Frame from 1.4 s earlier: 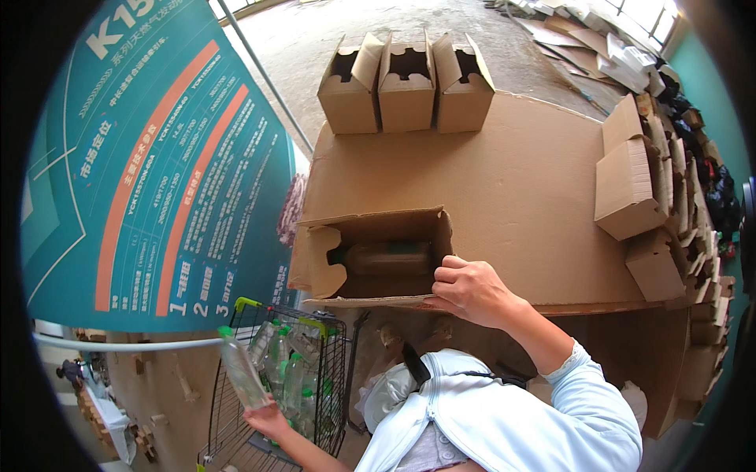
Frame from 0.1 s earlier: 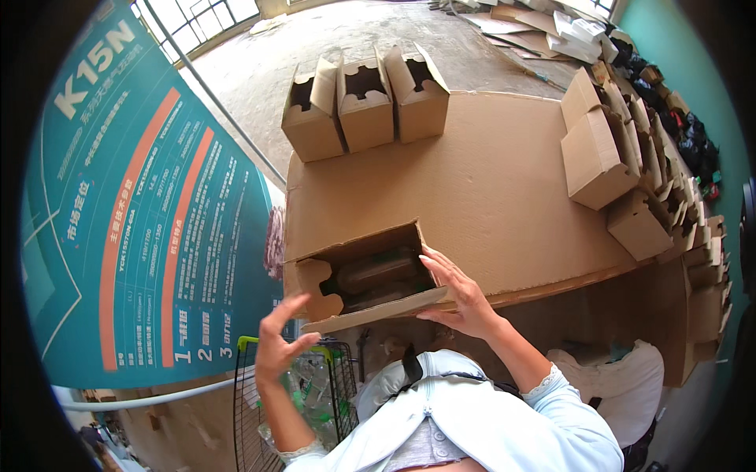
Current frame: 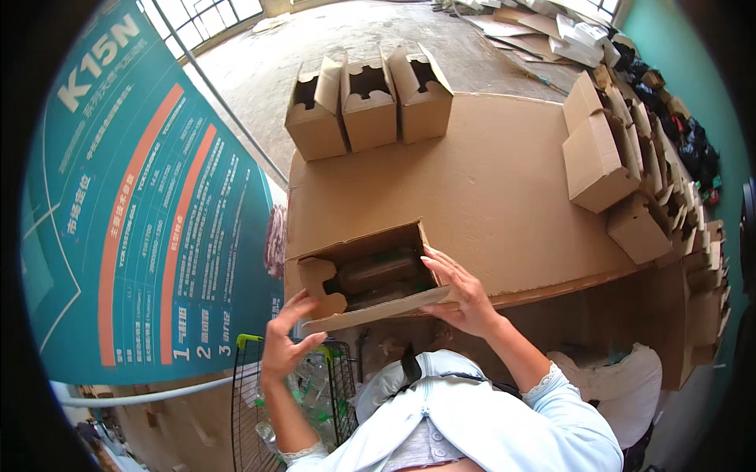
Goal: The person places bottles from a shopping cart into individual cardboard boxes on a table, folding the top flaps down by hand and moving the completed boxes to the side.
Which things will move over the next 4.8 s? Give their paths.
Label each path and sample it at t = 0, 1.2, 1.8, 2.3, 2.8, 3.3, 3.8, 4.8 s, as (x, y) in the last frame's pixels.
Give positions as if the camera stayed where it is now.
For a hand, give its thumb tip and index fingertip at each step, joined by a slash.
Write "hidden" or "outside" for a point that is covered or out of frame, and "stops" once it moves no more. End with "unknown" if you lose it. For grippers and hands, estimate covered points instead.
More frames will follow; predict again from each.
brown cardboard box: (371, 277) (366, 277) (374, 277) (436, 246) (431, 261) (432, 258) (420, 264) (428, 233)
left hand: (326, 332)/(315, 305) (327, 308)/(330, 269) (346, 345)/(352, 290) (438, 327)/(431, 275) (440, 345)/(422, 291) (406, 304)/(391, 283) (400, 331)/(381, 309) (423, 306)/(390, 266)
right hand: (423, 310)/(424, 261) (407, 284)/(403, 246) (401, 317)/(387, 278) (466, 251)/(450, 220) (454, 262)/(451, 244) (466, 228)/(456, 217) (464, 245)/(459, 227) (466, 227)/(452, 222)

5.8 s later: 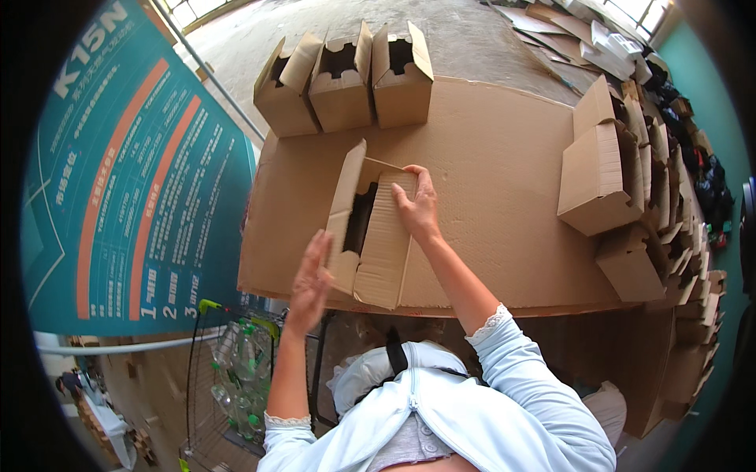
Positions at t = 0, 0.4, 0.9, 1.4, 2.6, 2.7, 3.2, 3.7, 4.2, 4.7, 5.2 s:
brown cardboard box: (371, 230) (369, 228) (392, 196) (471, 122) (454, 79) stops
brown cardboard box: (601, 181) (601, 181) (601, 181) (601, 181) (598, 176) (592, 174) (390, 217) (367, 215) (375, 252) (361, 244) (367, 259)
clear bottle with green cap: hidden hidden hidden hidden hidden hidden hidden hidden hidden (202, 342) (342, 224)
left hand: (335, 268)/(331, 235) (373, 312)/(348, 241) (370, 263)/(385, 209) (456, 160)/(467, 115) (461, 172)/(463, 138) (448, 205)/(454, 176) (251, 341)/(241, 331) (269, 352)/(251, 336) (295, 364)/(281, 343) (191, 335)/(184, 330) (363, 270)/(357, 188)
right hand: (394, 184)/(407, 168) (392, 212)/(411, 193) (396, 267)/(427, 220) (477, 156)/(492, 139) (588, 179)/(599, 185) (580, 181)/(587, 185) (444, 276)/(445, 272) (391, 264)/(392, 259) (402, 298)/(402, 293) (393, 291)/(393, 285) (407, 295)/(399, 291)

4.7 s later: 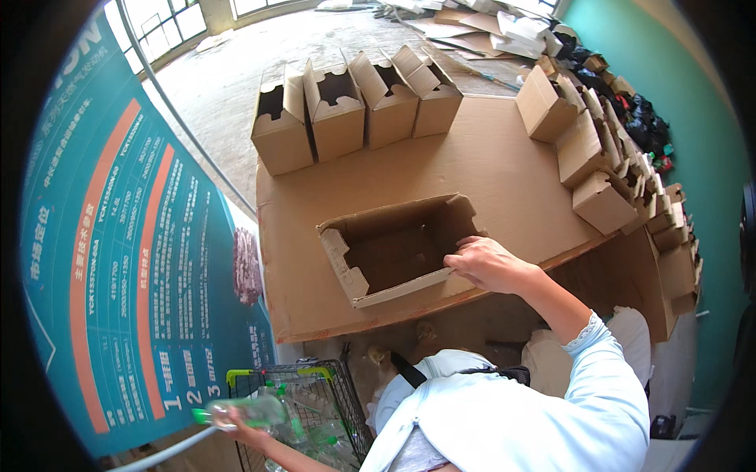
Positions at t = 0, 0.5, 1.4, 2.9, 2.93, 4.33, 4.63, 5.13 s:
brown cardboard box: (402, 250) (428, 256) (421, 245) (410, 247) (412, 246) (413, 247) (411, 253) (414, 253)
clear bottle with green cap: (244, 413) (464, 201) (415, 252) (415, 252) (415, 252) hidden hidden hidden
clear bottle with green cap: hidden hidden hidden (227, 335) (244, 312) hidden hidden hidden
left hand: (230, 409)/(217, 408) (471, 242)/(444, 179) (303, 299)/(286, 269) (220, 382)/(210, 293) (251, 360)/(232, 269) (376, 270)/(361, 230) (394, 301)/(367, 234) (383, 309)/(376, 240)
right hand: (458, 274)/(458, 269) (472, 272)/(467, 270) (469, 263)/(474, 259) (468, 275)/(462, 269) (469, 275)/(462, 269) (444, 244)/(439, 203) (444, 265)/(448, 220) (462, 254)/(475, 227)

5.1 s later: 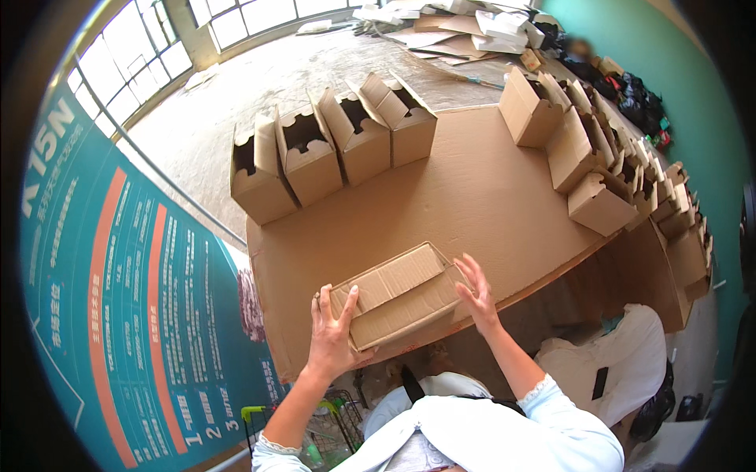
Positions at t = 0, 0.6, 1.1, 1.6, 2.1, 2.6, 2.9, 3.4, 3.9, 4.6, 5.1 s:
brown cardboard box: (396, 297) (437, 238) (480, 170) (449, 115) (439, 118) (449, 112) stops
brown cardboard box: (529, 109) (529, 109) (529, 109) (529, 109) (529, 109) (537, 140) (491, 199) (383, 310) (391, 312) (384, 312) (411, 304)
clear bottle with green cap: hidden hidden hidden hidden hidden hidden hidden hidden (326, 463) (229, 437) (424, 302)
left hand: (372, 350)/(356, 289) (417, 301)/(422, 249) (470, 219)/(480, 175) (444, 146)/(442, 119) (433, 145)/(425, 118) (416, 271)/(405, 260) (314, 416)/(308, 411) (341, 450)/(328, 447) (361, 456)/(347, 443) (223, 465)/(204, 446) (419, 327)/(415, 284)
right hand: (447, 291)/(461, 258) (467, 214)/(477, 203) (498, 166)/(488, 159) (460, 135)/(459, 128) (505, 107)/(526, 88) (532, 147)/(536, 144) (519, 236)/(519, 228) (463, 323)/(454, 320) (467, 327)/(463, 321) (462, 326)/(459, 324) (480, 319)/(480, 316)

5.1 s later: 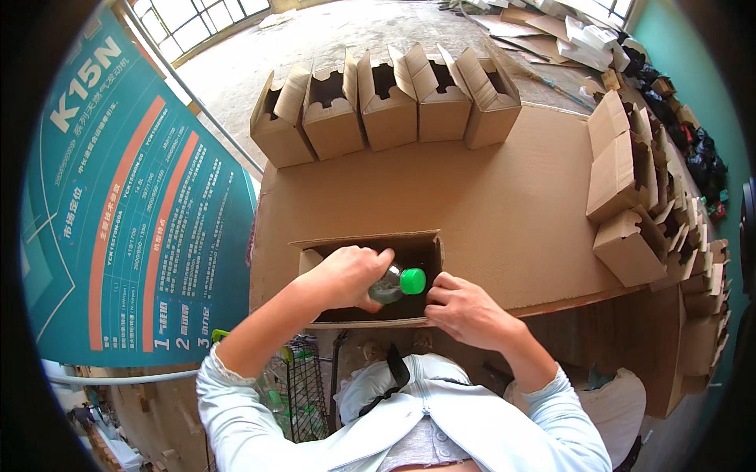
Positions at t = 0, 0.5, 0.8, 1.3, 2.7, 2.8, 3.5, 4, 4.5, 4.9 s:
brown cardboard box: (370, 280) (367, 273) (361, 273) (375, 271) (358, 271) (366, 271) (367, 270) (354, 274) (353, 278) (359, 273)
clear bottle with green cap: (387, 283) (388, 269) (375, 273) (375, 273) (375, 273) (375, 273) hidden hidden hidden hidden
clear bottle with green cap: hidden hidden hidden (260, 392) (230, 268) (357, 231) (368, 295) (359, 270) hidden hidden
left hand: (372, 306)/(384, 262) (373, 275)/(372, 273) (250, 284)/(253, 267) (268, 391)/(255, 385) (244, 305)/(202, 223) (361, 287)/(351, 213) (379, 317)/(382, 298) (323, 301)/(313, 269) (331, 282)/(321, 240) (338, 305)/(351, 254)
right hand: (436, 321)/(437, 319) (423, 326)/(420, 320) (434, 313)/(431, 309) (449, 316)/(441, 304) (414, 318)/(419, 312) (413, 317)/(421, 312) (406, 326)/(410, 318) (405, 302)/(418, 262) (397, 297)/(403, 246) (415, 299)/(401, 245)

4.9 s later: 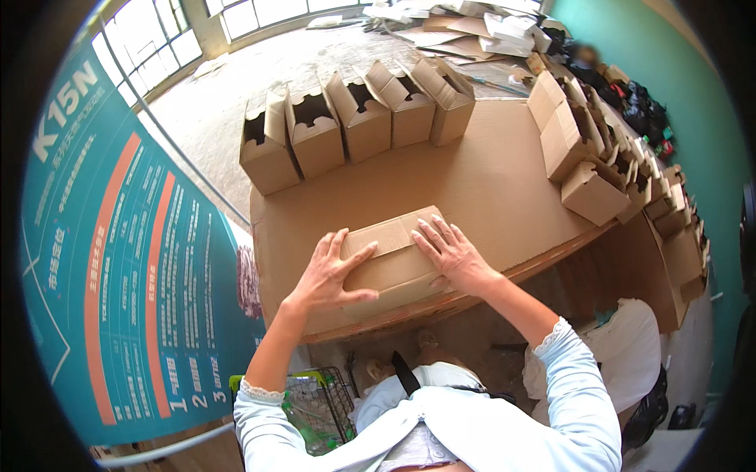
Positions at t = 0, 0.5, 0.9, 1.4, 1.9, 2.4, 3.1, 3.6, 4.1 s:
brown cardboard box: (390, 260) (406, 251) (451, 216) (506, 121) (486, 96) stops
brown cardboard box: (595, 192) (595, 192) (595, 192) (595, 192) (595, 192) (595, 192) (595, 192) (596, 193) (467, 225)
left hand: (372, 300)/(374, 247) (389, 324)/(401, 271) (426, 288)/(443, 239) (514, 150)/(508, 123) (490, 111)/(486, 94) (492, 120)/(486, 100) (481, 116)/(481, 98) (516, 204)/(516, 184) (319, 366)/(310, 359)
right hand: (434, 279)/(414, 231) (449, 249)/(418, 218) (475, 224)/(458, 196) (538, 159)/(551, 135) (615, 208)/(621, 188) (507, 116)/(497, 117) (497, 129)/(496, 127) (596, 204)/(597, 194) (487, 246)/(480, 243)

